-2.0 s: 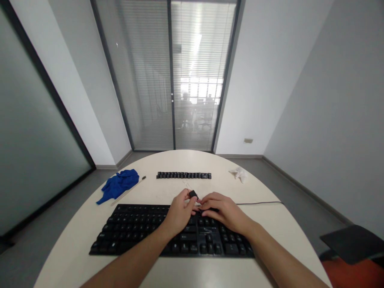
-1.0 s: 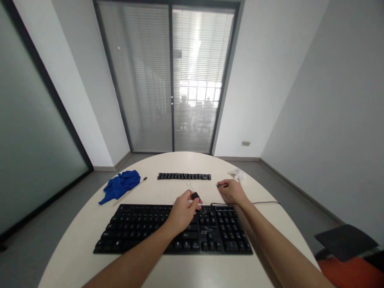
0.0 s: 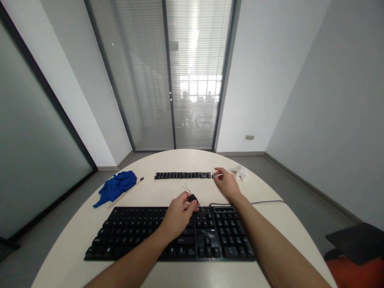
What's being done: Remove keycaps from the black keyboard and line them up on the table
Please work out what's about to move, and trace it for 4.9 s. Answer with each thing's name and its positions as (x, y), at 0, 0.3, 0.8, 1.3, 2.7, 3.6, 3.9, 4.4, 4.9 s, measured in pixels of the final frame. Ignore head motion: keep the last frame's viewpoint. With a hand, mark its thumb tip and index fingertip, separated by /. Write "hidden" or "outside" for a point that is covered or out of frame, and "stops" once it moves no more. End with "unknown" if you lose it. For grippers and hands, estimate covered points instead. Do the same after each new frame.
black wire keycap puller: (191, 198) (192, 198) (194, 201) (203, 205) (205, 207) (205, 206) (205, 207) (204, 206) (198, 200)
left hand: (198, 200)/(197, 203) (199, 201)/(197, 203) (200, 203)/(201, 204) (208, 208)/(208, 212) (208, 210)/(211, 213) (208, 209)/(212, 215) (208, 209)/(209, 216) (206, 208)/(207, 216) (203, 203)/(204, 205)
right hand: (216, 178)/(214, 170) (216, 179)/(214, 170) (216, 179)/(213, 170) (214, 179)/(213, 171) (216, 179)/(215, 174) (212, 179)/(212, 180) (211, 194)/(210, 196) (215, 219)/(210, 215) (212, 218)/(207, 212)

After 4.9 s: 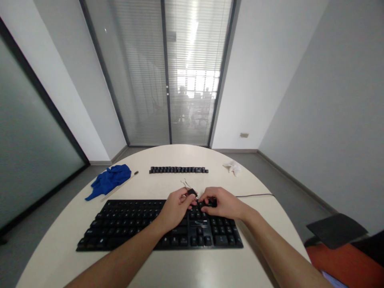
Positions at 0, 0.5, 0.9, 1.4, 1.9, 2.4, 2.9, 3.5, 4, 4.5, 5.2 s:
black wire keycap puller: (191, 192) (192, 194) (193, 194) (193, 195) (195, 195) (194, 195) (194, 196) (197, 199) (200, 201) (198, 199) (191, 192)
black keycap: (200, 203) (200, 197) (200, 195) (216, 178) (213, 171) stops
left hand: (197, 195)/(197, 197) (197, 197)/(199, 198) (197, 197)/(199, 199) (197, 198)/(199, 202) (198, 199)/(200, 201) (197, 199)/(200, 201) (198, 199)/(201, 200) (201, 202)/(203, 205) (204, 203)/(203, 210) (200, 202)/(201, 208) (196, 194)/(196, 196)
right hand: (205, 209)/(200, 203) (203, 203)/(197, 198) (203, 196)/(197, 192) (218, 180)/(217, 178) (214, 172)/(212, 169) (213, 172)/(211, 168) (215, 176)/(218, 165) (210, 183)/(210, 185) (202, 185)/(200, 185) (200, 188)/(197, 187) (203, 208)/(202, 202)

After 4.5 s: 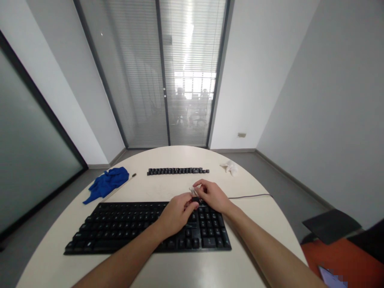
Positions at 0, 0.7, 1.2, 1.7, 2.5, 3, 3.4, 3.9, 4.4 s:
black wire keycap puller: (195, 199) (188, 192) (189, 195) (188, 193) (188, 193) (189, 194) (190, 195) (190, 196) (193, 198)
black keycap: hidden (195, 203) (196, 198) (196, 197) (215, 178) (212, 171) stops
left hand: (197, 202)/(197, 208) (193, 195)/(193, 196) (194, 197)/(196, 200) (192, 195)/(194, 198) (193, 196)/(195, 197) (193, 196)/(195, 197) (194, 197)/(196, 198) (195, 198)/(197, 199) (197, 201)/(199, 206)
right hand: (197, 189)/(194, 188) (200, 208)/(199, 202) (197, 200)/(193, 200) (196, 201)/(193, 198) (217, 179)/(215, 177) (214, 173)/(212, 170) (214, 172)/(211, 169) (214, 173)/(212, 167) (214, 173)/(213, 167)

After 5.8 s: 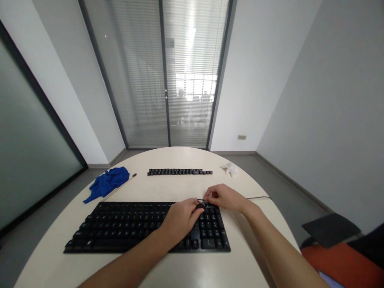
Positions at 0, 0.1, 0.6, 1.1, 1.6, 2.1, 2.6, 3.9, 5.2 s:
black wire keycap puller: (200, 206) (201, 207) (196, 199) (192, 196) (190, 194) (192, 200) (195, 202) (195, 203) (203, 206)
black keycap: hidden hidden hidden (200, 204) (198, 199) (201, 198) (212, 182) (215, 172) (215, 173)
left hand: (202, 208)/(202, 210) (204, 211)/(205, 211) (199, 202)/(200, 207) (198, 199)/(198, 204) (195, 196)/(196, 199) (197, 201)/(202, 203) (199, 203)/(204, 205) (199, 205)/(205, 206) (207, 211)/(210, 213)
right hand: (207, 199)/(206, 201) (207, 199)/(206, 201) (208, 201)/(205, 204) (203, 209)/(202, 206) (199, 202)/(198, 199) (202, 199)/(199, 201) (213, 183)/(211, 180) (217, 174)/(215, 171) (207, 193)/(207, 197)

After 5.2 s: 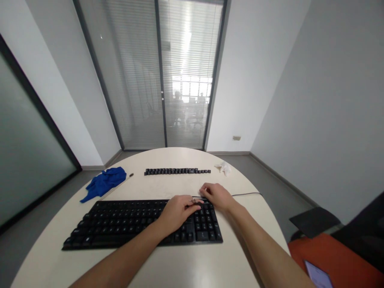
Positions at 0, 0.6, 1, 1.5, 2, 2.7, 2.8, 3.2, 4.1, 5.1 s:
black wire keycap puller: (197, 202) (203, 198) (202, 195) (196, 190) (192, 186) (187, 184) (187, 184) (191, 186) (191, 187) (193, 189)
black keycap: hidden hidden hidden (201, 198) (199, 195) (195, 189) (196, 188) (199, 187) (213, 179) (214, 172)
left hand: (201, 206)/(204, 208) (206, 201)/(204, 205) (204, 199)/(203, 206) (200, 192)/(199, 195) (196, 189)/(196, 192) (193, 185)/(193, 187) (193, 185)/(192, 187) (196, 187)/(197, 189) (196, 189)/(197, 191) (197, 190)/(198, 194)
right hand: (201, 191)/(202, 194) (200, 191)/(199, 195) (201, 192)/(200, 195) (205, 192)/(204, 199) (198, 196)/(200, 200) (195, 192)/(195, 192) (196, 193)/(194, 190) (197, 191)/(195, 187) (216, 178)/(213, 176) (216, 171)/(216, 172)

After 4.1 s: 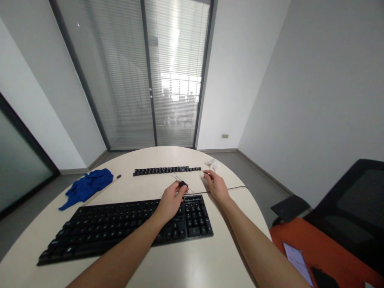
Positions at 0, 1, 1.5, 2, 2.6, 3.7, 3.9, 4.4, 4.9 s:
black wire keycap puller: (182, 185) (184, 186) (184, 187) (189, 190) (199, 196) (186, 183) stops
black keycap: hidden hidden hidden hidden hidden (194, 192) (192, 189) (192, 185) (192, 184)
left hand: (187, 186)/(188, 188) (188, 188)/(189, 191) (189, 188)/(190, 191) (193, 192)/(194, 197) (200, 198)/(197, 203) (191, 185)/(190, 189) (189, 183)/(190, 187) stops
right hand: (206, 174)/(203, 173) (206, 168)/(206, 169) (204, 167)/(204, 168) (205, 166)/(204, 167) (201, 183)/(202, 186) (198, 194)/(195, 194) (195, 191)/(192, 189) (192, 182)/(191, 185) (195, 187)/(189, 182)

